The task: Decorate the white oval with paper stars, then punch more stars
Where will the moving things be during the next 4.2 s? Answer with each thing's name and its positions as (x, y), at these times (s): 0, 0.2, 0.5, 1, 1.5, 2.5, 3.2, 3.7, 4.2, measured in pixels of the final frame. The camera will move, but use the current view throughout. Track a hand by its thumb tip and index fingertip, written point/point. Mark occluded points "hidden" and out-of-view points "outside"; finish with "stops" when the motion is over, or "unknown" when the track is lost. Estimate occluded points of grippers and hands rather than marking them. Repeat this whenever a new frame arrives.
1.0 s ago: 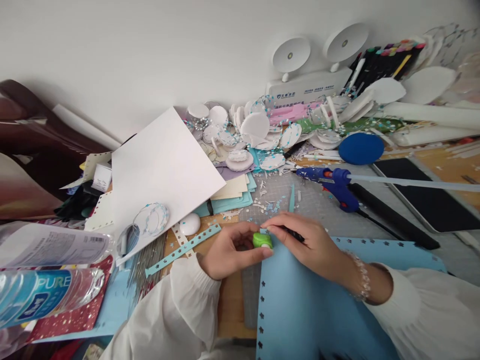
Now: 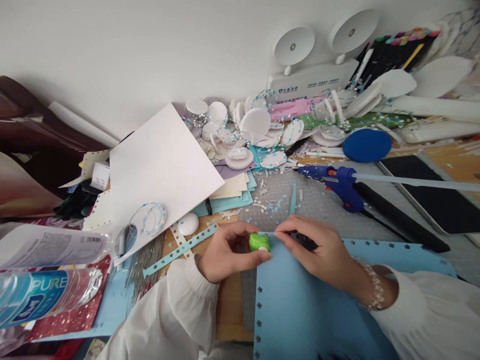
small green craft punch: (259, 243) (258, 241) (262, 245) (264, 243) (262, 239) (264, 250) (266, 250) (265, 248) (267, 255)
left hand: (273, 257)/(263, 242) (274, 254)/(259, 244) (276, 257)/(262, 245) (279, 256)/(265, 245) (272, 253)/(265, 238) (283, 266)/(263, 258) (291, 270)/(265, 258) (284, 267)/(266, 258) (290, 276)/(266, 264)
right hand: (280, 233)/(277, 240) (279, 233)/(277, 240) (266, 259)/(263, 231) (266, 253)/(265, 236) (278, 233)/(285, 244) (279, 237)/(283, 246) (267, 267)/(271, 246) (277, 236)/(285, 243) (281, 235)/(288, 244)

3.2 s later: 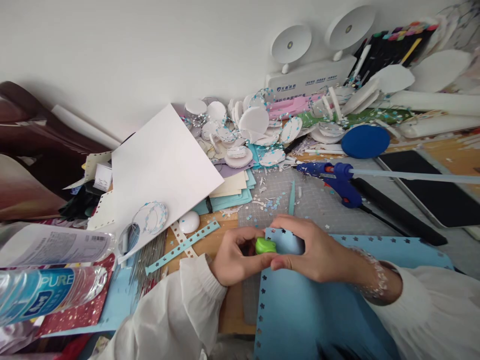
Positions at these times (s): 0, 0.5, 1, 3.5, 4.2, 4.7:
small green craft punch: (265, 246) (265, 244) (266, 251) (267, 237) (266, 239) (271, 221)
blue paper sheet with star-punched edges: (334, 305) (336, 303) (334, 301) hidden (308, 295) (307, 299)
left hand: (289, 264)/(265, 254) (282, 261)/(266, 254) (288, 270)/(265, 259) (279, 252)/(276, 218) (283, 245)/(278, 248) (262, 209)/(276, 222)
right hand: (266, 262)/(271, 242) (276, 232)/(284, 239) (280, 230)/(287, 240) unknown

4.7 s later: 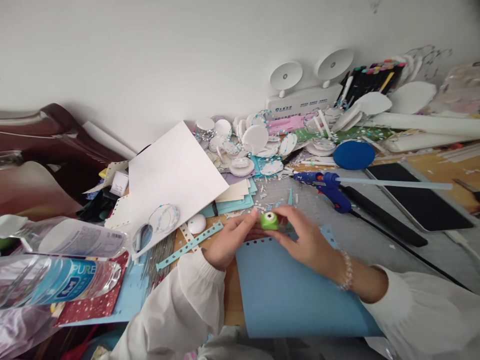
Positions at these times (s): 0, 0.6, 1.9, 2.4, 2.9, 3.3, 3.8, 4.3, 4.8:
small green craft punch: (269, 221) (292, 203) (299, 212) (291, 205) (289, 232) (287, 236) (285, 241) stops
blue paper sheet with star-punched edges: (300, 288) (298, 283) (303, 288) (292, 292) (282, 280) (283, 284) (284, 284) (284, 283) (288, 302)
left hand: (261, 208)/(274, 222) (256, 206)/(258, 204) (253, 233)/(263, 231) (272, 241)/(273, 240) (268, 242)/(272, 244) (269, 244)/(272, 247) (270, 243)/(271, 247) (271, 243)/(273, 246) (300, 266)/(274, 245)
right hand: (271, 228)/(270, 216) (285, 210)/(296, 200) (287, 218)/(297, 205) (292, 208)/(277, 199) (281, 247)/(280, 228) (280, 252)/(277, 233) (283, 258)/(276, 239) (280, 253)/(282, 244) (283, 251)/(284, 245)

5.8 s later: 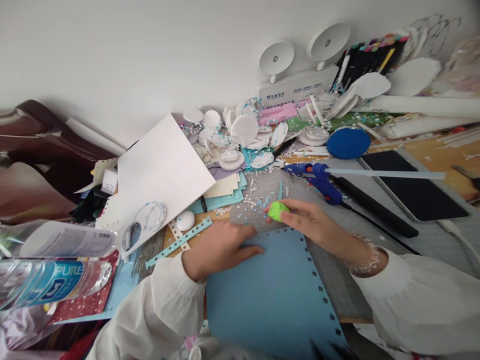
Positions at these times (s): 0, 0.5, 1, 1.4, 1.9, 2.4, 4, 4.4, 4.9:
small green craft punch: (277, 211) (276, 211) (281, 204) (262, 201) (262, 201) (262, 201) (262, 201) (262, 201) (263, 196)
blue paper sheet with star-punched edges: (271, 295) (270, 297) (269, 309) (269, 332) (288, 321) (287, 319) (331, 319) (323, 322) (308, 297)
left hand: (261, 251)/(249, 247) (261, 250)/(255, 247) (267, 268)/(260, 271) (263, 290)/(255, 293) (250, 257)/(252, 256) (243, 253)/(249, 254) (260, 263)/(263, 260) (249, 268)/(249, 268) (256, 269)/(257, 250)
right hand: (277, 214)/(269, 219) (276, 211)/(259, 207) (273, 212)/(269, 200) (275, 208)/(269, 197) (294, 254)/(297, 261) (280, 252)/(278, 259) (361, 279)/(353, 238) (291, 240)/(291, 241) (259, 204)/(264, 192)

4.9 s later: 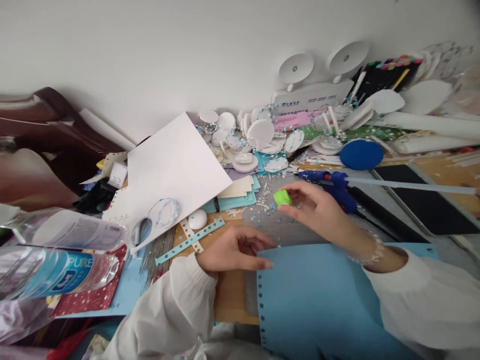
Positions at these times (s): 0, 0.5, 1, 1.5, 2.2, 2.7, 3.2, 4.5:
small green craft punch: (282, 198) (275, 222) (271, 230) (272, 236) (271, 239) (272, 237) (272, 240) (275, 235)
blue paper sheet with star-punched edges: (334, 302) (315, 283) (308, 281) (312, 288) (313, 289) (315, 292) (319, 302) (318, 295)
left hand: (278, 271)/(275, 252) (268, 243)/(246, 254) (264, 241)/(242, 252) (264, 242)/(247, 255) (265, 244)/(257, 253) (266, 248)/(260, 246) (287, 262)/(262, 247) (262, 238)/(249, 251)
right hand: (279, 205)/(283, 194) (276, 232)/(271, 215) (274, 240)/(262, 219) (272, 252)/(263, 227) (268, 257)/(265, 238) (267, 250)/(267, 238) (272, 247)/(270, 241) (273, 248)/(268, 231)

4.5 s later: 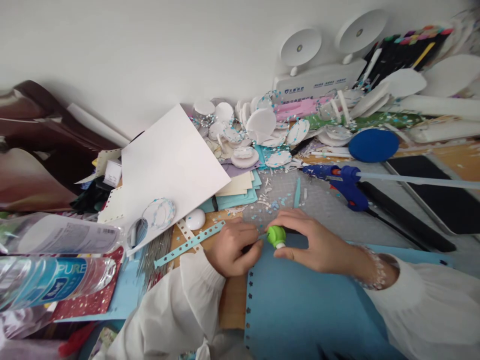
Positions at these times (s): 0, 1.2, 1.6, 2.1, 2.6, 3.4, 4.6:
left hand: (262, 241)/(248, 254) (260, 244)/(246, 256) (262, 244)/(250, 257) (289, 279)/(263, 245) (265, 244)/(257, 255) (295, 273)/(266, 250) (265, 242)/(255, 255)
right hand: (274, 250)/(269, 232) (275, 258)/(268, 234) (274, 257)/(271, 241) (271, 254)/(276, 247) (274, 254)/(273, 244) (277, 249)/(278, 249) (282, 254)/(277, 238)

